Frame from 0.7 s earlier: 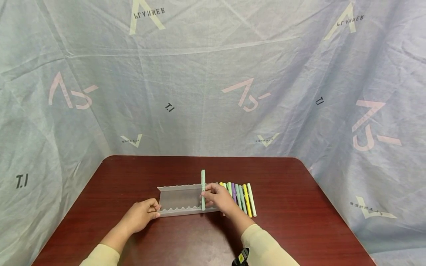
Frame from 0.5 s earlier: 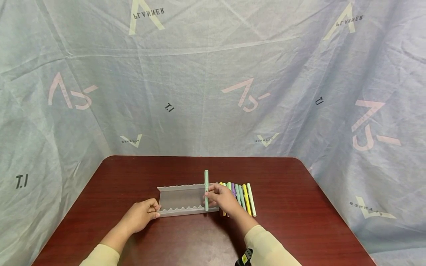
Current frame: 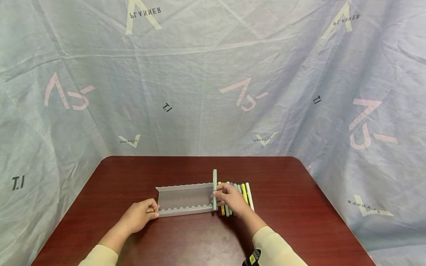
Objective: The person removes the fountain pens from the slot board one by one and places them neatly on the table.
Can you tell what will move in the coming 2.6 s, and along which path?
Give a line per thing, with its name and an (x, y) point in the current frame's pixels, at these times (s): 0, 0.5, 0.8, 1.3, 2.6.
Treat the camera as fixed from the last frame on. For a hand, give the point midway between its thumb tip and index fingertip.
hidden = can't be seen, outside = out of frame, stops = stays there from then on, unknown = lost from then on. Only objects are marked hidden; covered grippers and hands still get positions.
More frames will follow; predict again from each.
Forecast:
light green fountain pen: (215, 190) (226, 188) (233, 188) (241, 189) (255, 199)
right hand: (217, 193) (228, 190) (234, 190) (243, 191) (257, 201)

